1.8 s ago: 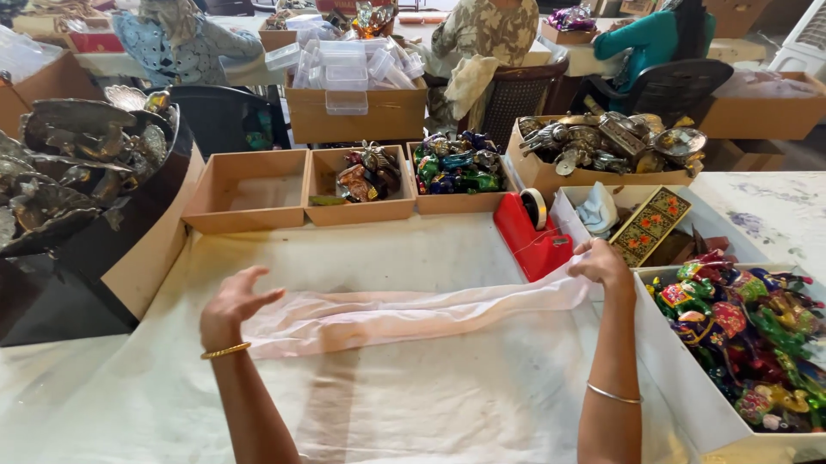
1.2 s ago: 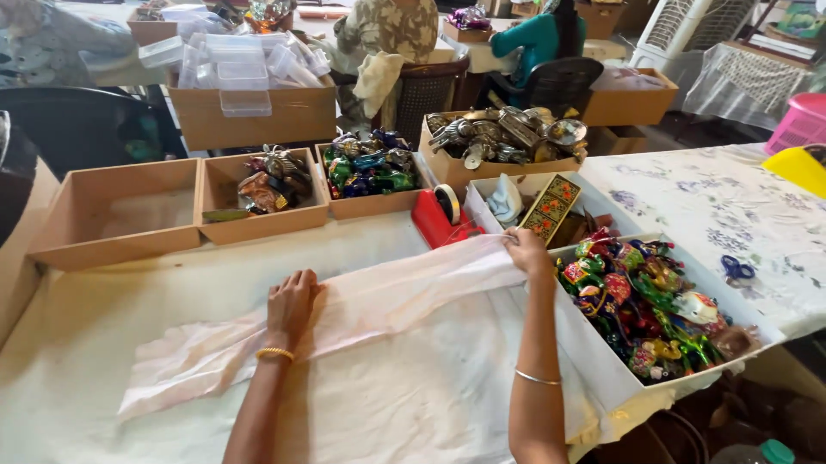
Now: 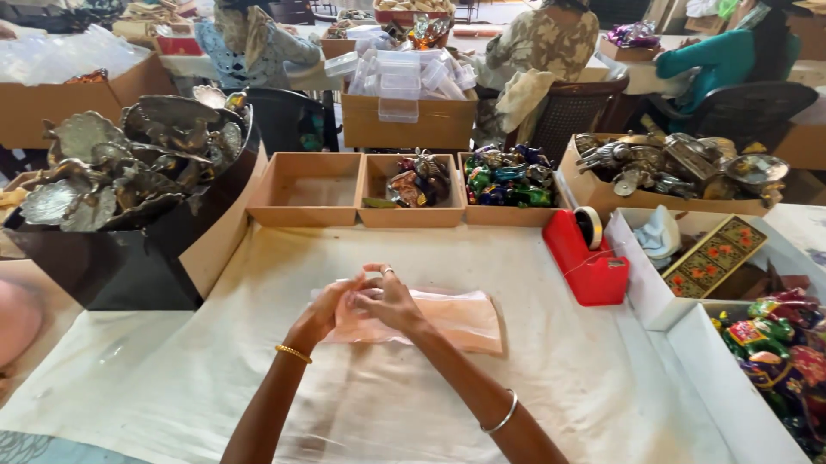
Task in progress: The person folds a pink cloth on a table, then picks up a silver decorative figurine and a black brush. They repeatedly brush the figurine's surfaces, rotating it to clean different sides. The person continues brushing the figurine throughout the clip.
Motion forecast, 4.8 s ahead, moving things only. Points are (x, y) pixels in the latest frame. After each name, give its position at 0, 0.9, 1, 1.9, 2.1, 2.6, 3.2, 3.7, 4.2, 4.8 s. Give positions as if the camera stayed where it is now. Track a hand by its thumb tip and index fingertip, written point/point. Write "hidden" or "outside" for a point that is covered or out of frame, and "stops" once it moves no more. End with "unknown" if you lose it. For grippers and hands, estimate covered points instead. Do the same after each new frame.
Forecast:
pink cloth: (419, 320) (388, 320) (387, 319) (389, 312) (392, 311) (369, 317) (411, 294) (430, 301) (455, 312) (452, 328)
left hand: (357, 275)/(368, 282) (305, 294)/(299, 286) (303, 294)/(298, 286) (386, 316)/(348, 287) (339, 303)/(299, 286) (455, 287)/(446, 282) (430, 234)/(423, 228) (467, 286)/(458, 237) (393, 310)/(395, 301) (389, 320)/(370, 284)
right hand: (359, 293)/(369, 267) (461, 298)/(468, 293) (461, 295)/(467, 292) (413, 317)/(448, 284) (452, 300)/(485, 278) (444, 324)/(461, 324) (462, 275)/(477, 281) (473, 249)/(474, 240) (547, 267)/(553, 272) (424, 340)/(441, 307)

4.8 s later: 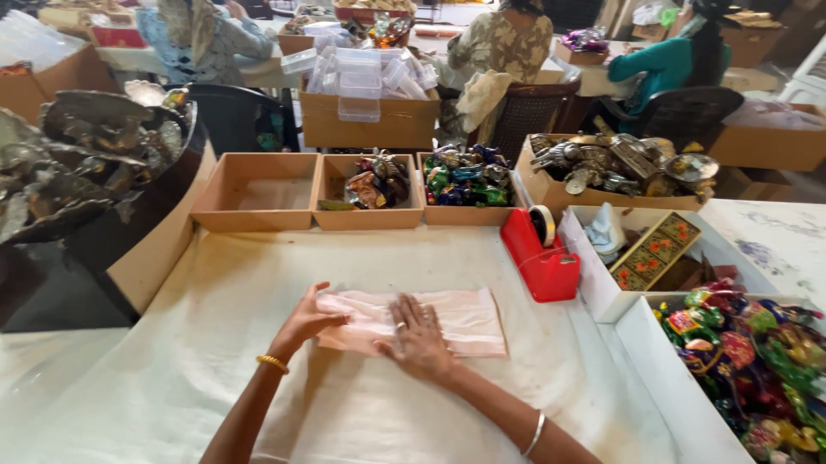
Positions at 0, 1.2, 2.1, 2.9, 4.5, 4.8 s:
pink cloth: (410, 322) (450, 328) (452, 329) (459, 325) (460, 332) (465, 330)
left hand: (348, 319)/(327, 285) (449, 349)/(439, 299) (422, 343)/(385, 291) (501, 346)/(484, 302) (500, 344)/(486, 306) (449, 313)/(416, 289)
right hand: (383, 337)/(399, 303) (483, 316)/(490, 295) (478, 319)/(506, 293) (688, 297)/(677, 292) outside (580, 392)/(574, 340)

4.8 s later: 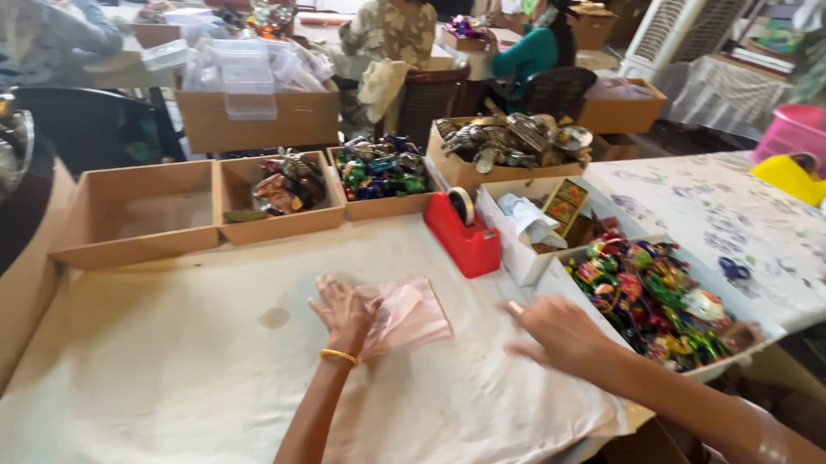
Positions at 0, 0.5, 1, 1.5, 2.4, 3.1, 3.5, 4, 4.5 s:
pink cloth: (398, 316) (364, 296) (363, 262) (348, 282) (343, 270) (377, 264) (371, 280) (305, 304) (331, 278)
left hand: (379, 302)/(342, 284) (358, 269)/(345, 270) (347, 274)/(348, 263) (322, 271)/(331, 258) (339, 279)/(329, 255) (448, 441)/(440, 436) (472, 382)/(464, 374) (280, 195)/(283, 180) (310, 167)/(310, 153)
right hand: (511, 352)/(499, 305) (370, 305)/(373, 269) (364, 250)/(366, 242) (377, 272)/(369, 262) (380, 270)/(378, 239) (398, 268)/(388, 255) (390, 281)/(385, 270) (331, 304)/(316, 287) (352, 274)/(345, 266)

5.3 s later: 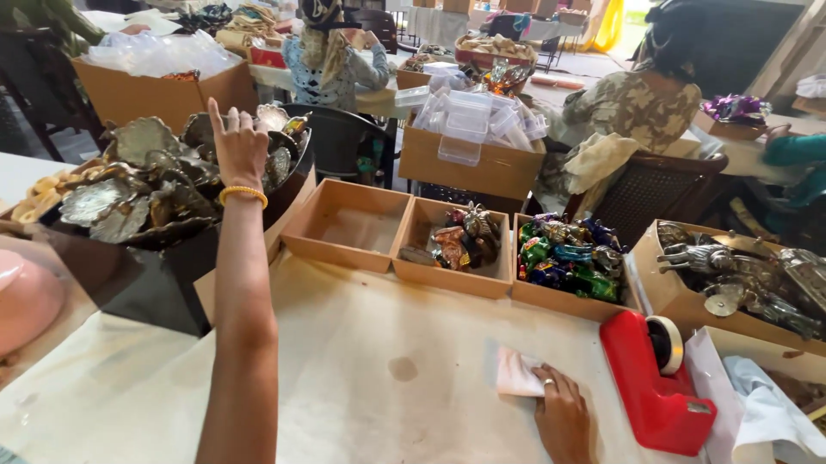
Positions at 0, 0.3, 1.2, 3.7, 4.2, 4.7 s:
pink cloth: (519, 374) (521, 368) (610, 387) (750, 289) hidden hidden
light blue cloth: (769, 412) (769, 412) (769, 412) (735, 265) outside outside
left hand: (252, 130)/(256, 131) (249, 120)/(242, 122) (496, 370)/(512, 347) unknown
right hand: (544, 395)/(538, 370) (547, 395)/(537, 368) (582, 397)/(601, 365) (718, 315)/(707, 305) (744, 327)/(749, 335) (716, 356)/(725, 351)

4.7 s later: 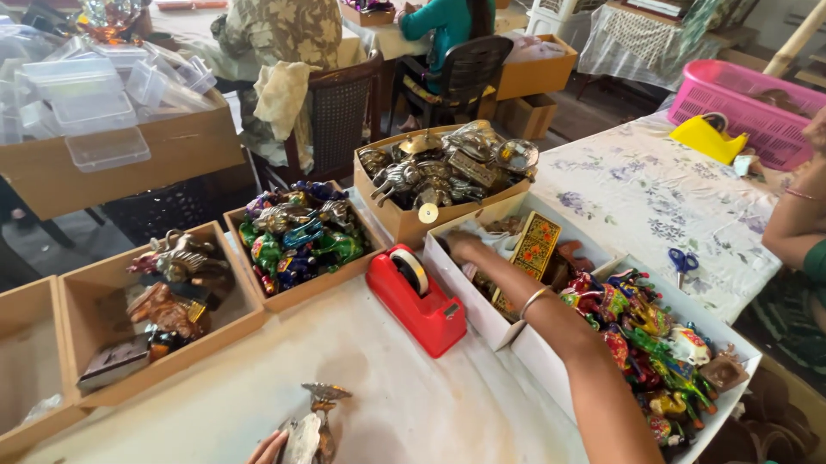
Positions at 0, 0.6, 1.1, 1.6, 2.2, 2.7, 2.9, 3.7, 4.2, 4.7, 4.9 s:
pink cloth: hidden (490, 230) outside outside stops
silver peacock figurine: hidden (287, 462) outside outside outside outside outside outside outside outside outside
black brush: hidden (457, 148) (359, 374) (342, 386) (270, 461) outside outside outside (277, 441) outside outside
right hand: (447, 258)/(450, 248) (455, 162)/(488, 149) (362, 371)/(386, 345) (354, 372)/(362, 369) outside/(294, 430) outside outside outside (295, 456)/(289, 433) outside/(276, 451) outside/(276, 454)

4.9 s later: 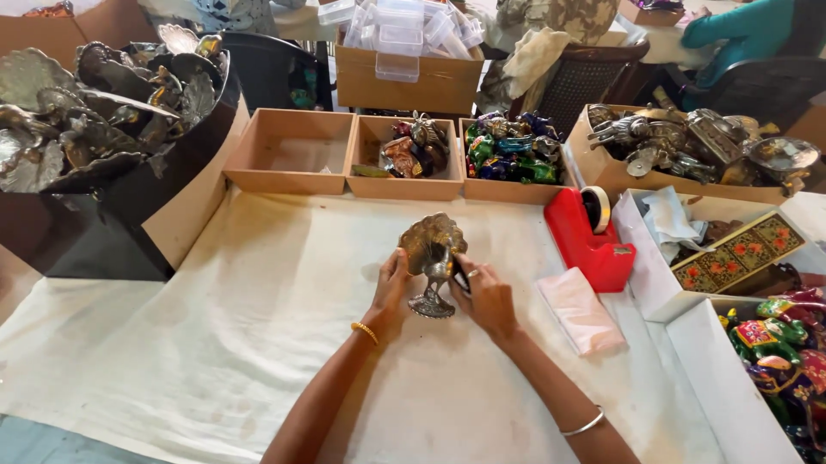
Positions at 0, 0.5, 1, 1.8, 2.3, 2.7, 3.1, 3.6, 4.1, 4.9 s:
silver peacock figurine: (432, 260) (441, 259) (423, 255) (421, 253) (418, 249) (416, 249) (418, 248) (421, 249) (421, 250) (435, 259)
left hand: (401, 248)/(418, 240) (452, 317)/(436, 244) (417, 263)/(423, 257) (407, 259)/(416, 255) (402, 257)/(408, 247) (402, 256)/(408, 248) (403, 257)/(409, 247) (405, 256)/(414, 248) (406, 258)/(415, 251) (418, 262)/(429, 257)

